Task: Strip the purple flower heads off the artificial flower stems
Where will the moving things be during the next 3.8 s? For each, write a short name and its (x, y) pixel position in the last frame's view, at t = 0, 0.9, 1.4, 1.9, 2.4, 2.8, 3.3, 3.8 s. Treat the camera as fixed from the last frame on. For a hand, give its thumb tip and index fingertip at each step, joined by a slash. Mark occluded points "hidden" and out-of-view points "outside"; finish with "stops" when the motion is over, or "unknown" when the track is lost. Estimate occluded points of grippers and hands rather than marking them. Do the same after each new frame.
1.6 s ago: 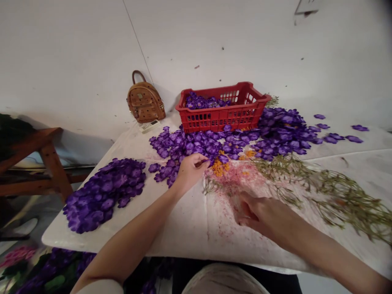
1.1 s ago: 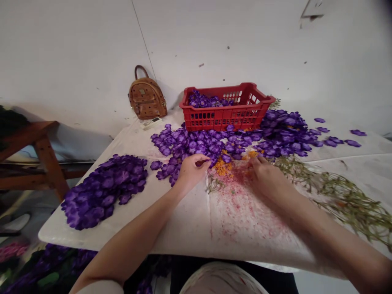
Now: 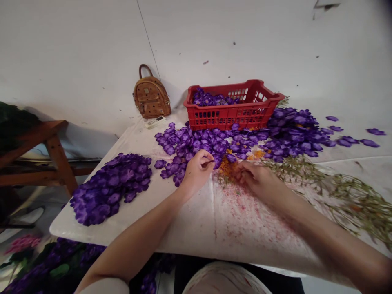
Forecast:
small purple flower head: (217, 164) (233, 187) hidden hidden hidden (223, 165) (224, 168) (227, 169)
left hand: (213, 163)/(212, 162) (223, 185)/(231, 193) (224, 165)/(225, 166) (225, 166)/(226, 166) (225, 166)/(226, 171) (222, 165)/(224, 159) (222, 165)/(220, 167) (226, 166)/(225, 169)
right hand: (244, 173)/(236, 176) (239, 173)/(240, 178) (227, 162)/(228, 162) (230, 160)/(232, 165) (230, 168)/(229, 174) (230, 164)/(235, 173) (229, 167)/(234, 176) (228, 170)/(231, 176)

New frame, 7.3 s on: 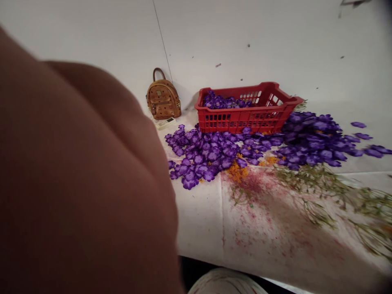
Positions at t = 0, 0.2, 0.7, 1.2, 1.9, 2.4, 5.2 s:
small purple flower head: hidden hidden hidden (268, 157) (253, 164) (243, 163) hidden

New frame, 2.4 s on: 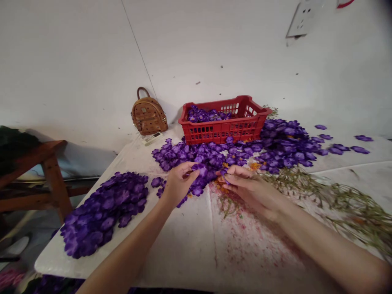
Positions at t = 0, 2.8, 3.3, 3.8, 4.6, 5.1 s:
small purple flower head: (224, 175) hidden hidden (220, 185) (216, 180) (214, 177)
right hand: (225, 176)/(233, 181) (225, 192)/(222, 190) (222, 187)/(225, 189) (222, 184)/(228, 185) (202, 174)/(210, 175) (211, 174)/(219, 175)

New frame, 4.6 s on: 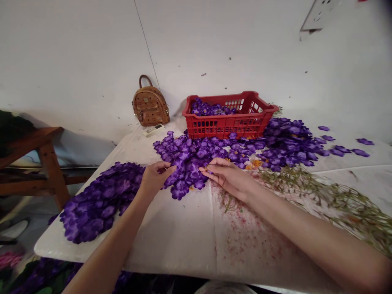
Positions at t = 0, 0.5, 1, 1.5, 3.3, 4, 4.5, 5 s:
small purple flower head: (221, 175) (218, 172) (227, 176) (231, 176) hidden hidden hidden (310, 168)
left hand: (177, 167)/(172, 172) (184, 163)/(181, 169) (161, 161)/(158, 165) (173, 195)/(173, 183) unknown
right hand: (207, 167)/(214, 169) (216, 168)/(223, 170) (228, 172)/(233, 173) (231, 172)/(238, 173) unknown

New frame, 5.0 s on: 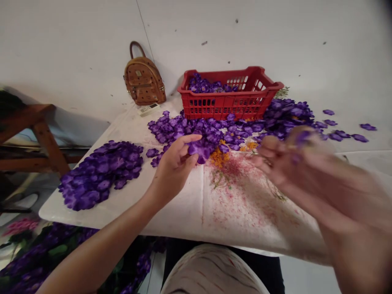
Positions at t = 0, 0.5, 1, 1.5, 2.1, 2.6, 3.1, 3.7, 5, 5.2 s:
small purple flower head: (300, 142) (225, 156) (222, 152) (215, 154) (222, 155) (223, 154) hidden hidden hidden hidden
large purple flower head: (199, 150) (209, 158) (213, 153) (212, 156) (217, 160) stops
left hand: (200, 154)/(202, 140) (210, 151)/(210, 156) (211, 155)/(209, 155) (213, 148)/(210, 155) (216, 155)/(212, 162) (218, 155)/(215, 160) (217, 153)/(217, 160) (217, 152)/(216, 159) (218, 154)/(217, 155) (217, 154)/(214, 157)
right hand: (277, 147)/(281, 147) (224, 152)/(233, 155) (226, 149)/(231, 155) (223, 159)/(221, 159) (223, 152)/(227, 159) (224, 152)/(227, 160) (220, 155)/(223, 161) (225, 152)/(228, 159) (222, 155)/(223, 162) (220, 159)/(219, 165)

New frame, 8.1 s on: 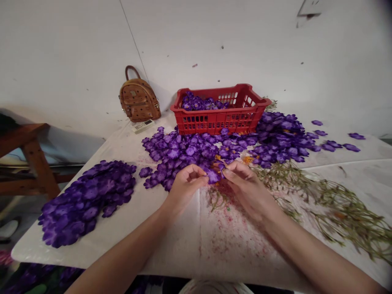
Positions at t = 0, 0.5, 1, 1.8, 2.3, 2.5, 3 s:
short green stem with yellow tip: (223, 165) (221, 170) (220, 171) (215, 167) (220, 171) hidden hidden
left hand: (211, 177)/(205, 177) (214, 178)/(209, 181) (215, 177)/(210, 181) (214, 179)/(212, 178) (214, 180)/(216, 182) (214, 176)/(212, 181) (214, 176)/(209, 182)
right hand: (224, 170)/(228, 178) (220, 173)/(223, 180) (221, 173)/(222, 180) (218, 174)/(224, 182) (218, 178)/(224, 184) (222, 168)/(224, 178) (213, 183)/(216, 176)

